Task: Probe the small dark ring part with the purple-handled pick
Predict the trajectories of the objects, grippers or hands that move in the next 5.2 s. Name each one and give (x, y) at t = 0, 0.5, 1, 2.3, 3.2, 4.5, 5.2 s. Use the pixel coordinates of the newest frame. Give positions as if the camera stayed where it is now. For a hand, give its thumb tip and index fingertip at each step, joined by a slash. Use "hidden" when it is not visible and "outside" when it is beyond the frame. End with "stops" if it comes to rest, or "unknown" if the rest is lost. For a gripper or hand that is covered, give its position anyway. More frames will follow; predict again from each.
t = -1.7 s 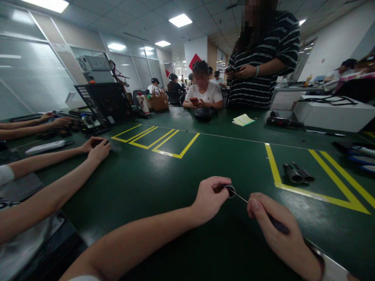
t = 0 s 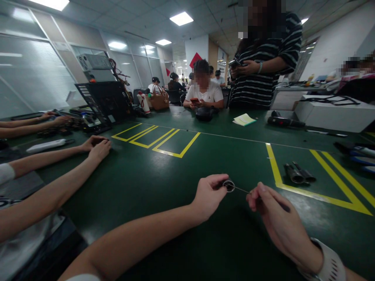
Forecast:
purple-handled pick: (260, 197) (254, 214) (257, 193) (258, 208) (256, 213) (262, 206) (251, 219)
left hand: (229, 189)/(231, 175) (232, 193)/(233, 178) (231, 189)/(230, 175) (228, 187)/(230, 179) (228, 188)/(232, 182) (234, 194)/(225, 181) (231, 196)/(226, 194)
right hand: (257, 185)/(251, 200) (242, 207)/(244, 221) (257, 180)/(253, 194) (249, 198)/(246, 214) (245, 207)/(244, 220) (262, 198)/(251, 201) (241, 217)/(237, 216)

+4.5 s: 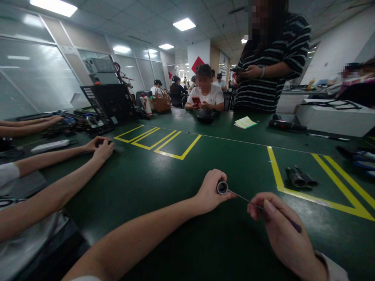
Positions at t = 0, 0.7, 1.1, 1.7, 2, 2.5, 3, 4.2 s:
purple-handled pick: (264, 209) (253, 222) (253, 222) (259, 217) (259, 215) (260, 215) (259, 210) (260, 211)
dark metal ring-ended tube part: (222, 187) (224, 194) (225, 196) stops
left hand: (236, 197)/(227, 184) (233, 199)/(227, 197) (235, 201)/(228, 199) (235, 204)/(229, 201) stops
right hand: (264, 201)/(252, 204) (243, 220)/(238, 219) (242, 221)/(236, 219) (247, 210)/(243, 217) (248, 207)/(245, 219) (249, 207)/(244, 216) (253, 198)/(247, 209) (253, 200)/(247, 212)

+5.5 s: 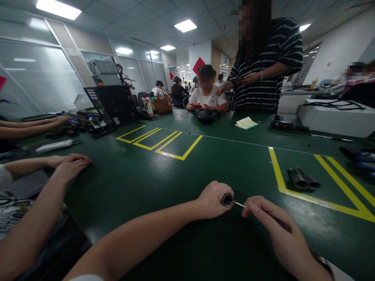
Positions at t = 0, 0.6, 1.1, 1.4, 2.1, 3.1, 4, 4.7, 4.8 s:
right hand: (250, 204)/(246, 216) (250, 209)/(248, 222) (255, 197)/(250, 210) (249, 210)/(247, 223) (248, 210)/(246, 222) (253, 200)/(249, 214) (251, 198)/(246, 211) (250, 207)/(243, 216) (247, 208)/(242, 218)

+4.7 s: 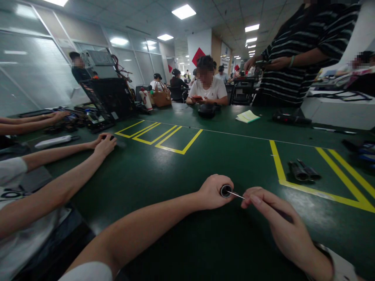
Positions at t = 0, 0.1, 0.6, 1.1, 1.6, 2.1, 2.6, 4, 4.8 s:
purple-handled pick: (258, 204) (259, 206) (260, 201) (260, 202) (259, 202) (253, 211) (254, 209) (249, 211) (337, 174)
dark metal ring-ended tube part: (226, 190) (226, 191) (226, 189) (226, 189) (224, 187) (223, 186) (225, 186) (239, 203) (328, 173)
left hand: (235, 197)/(231, 195) (236, 197)/(230, 195) (238, 195)/(231, 193) (237, 195)/(231, 193) (236, 192)/(229, 191) (236, 189)/(227, 190) (235, 186)/(228, 188) (241, 216)/(253, 185) (236, 203)/(246, 185)
right hand: (253, 198)/(246, 207) (251, 199)/(245, 209) (254, 191)/(247, 200) unknown

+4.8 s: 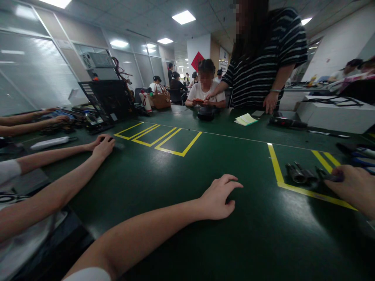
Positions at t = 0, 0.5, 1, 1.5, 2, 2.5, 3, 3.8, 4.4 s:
purple-handled pick: (331, 176) (308, 170) (279, 180) (252, 198) (252, 202) (270, 188) (267, 191) (260, 201) (269, 191)
dark metal ring-ended tube part: (296, 174) (295, 174) (278, 184) (238, 202) (241, 204) (237, 192) (231, 177) (235, 182) (234, 182)
left hand: (235, 205)/(245, 187) (236, 206)/(245, 190) (240, 206)/(247, 193) (246, 217)/(249, 203) (241, 213)/(244, 209) (238, 200)/(238, 196) (229, 179)/(227, 170) (232, 183)/(233, 174) (233, 187)/(232, 175)
right hand: (325, 178)/(330, 178) (295, 173)/(301, 171) (267, 185)/(274, 182) (247, 206)/(247, 207) (250, 212)/(246, 213) (265, 197)/(257, 191) (259, 190)/(261, 203) (250, 200)/(255, 213) (263, 190)/(257, 195)

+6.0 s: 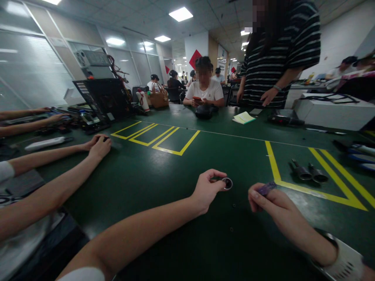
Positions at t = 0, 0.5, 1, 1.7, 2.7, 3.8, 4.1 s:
purple-handled pick: (259, 193) (254, 195) (259, 197) (249, 215) (255, 203) (247, 207) (264, 190)
right hand: (248, 190)/(251, 205) (244, 191)/(246, 203) (251, 197)/(245, 201) (243, 216)/(232, 214) (246, 204)/(241, 207) (240, 200)/(243, 212) (259, 189)/(253, 194)

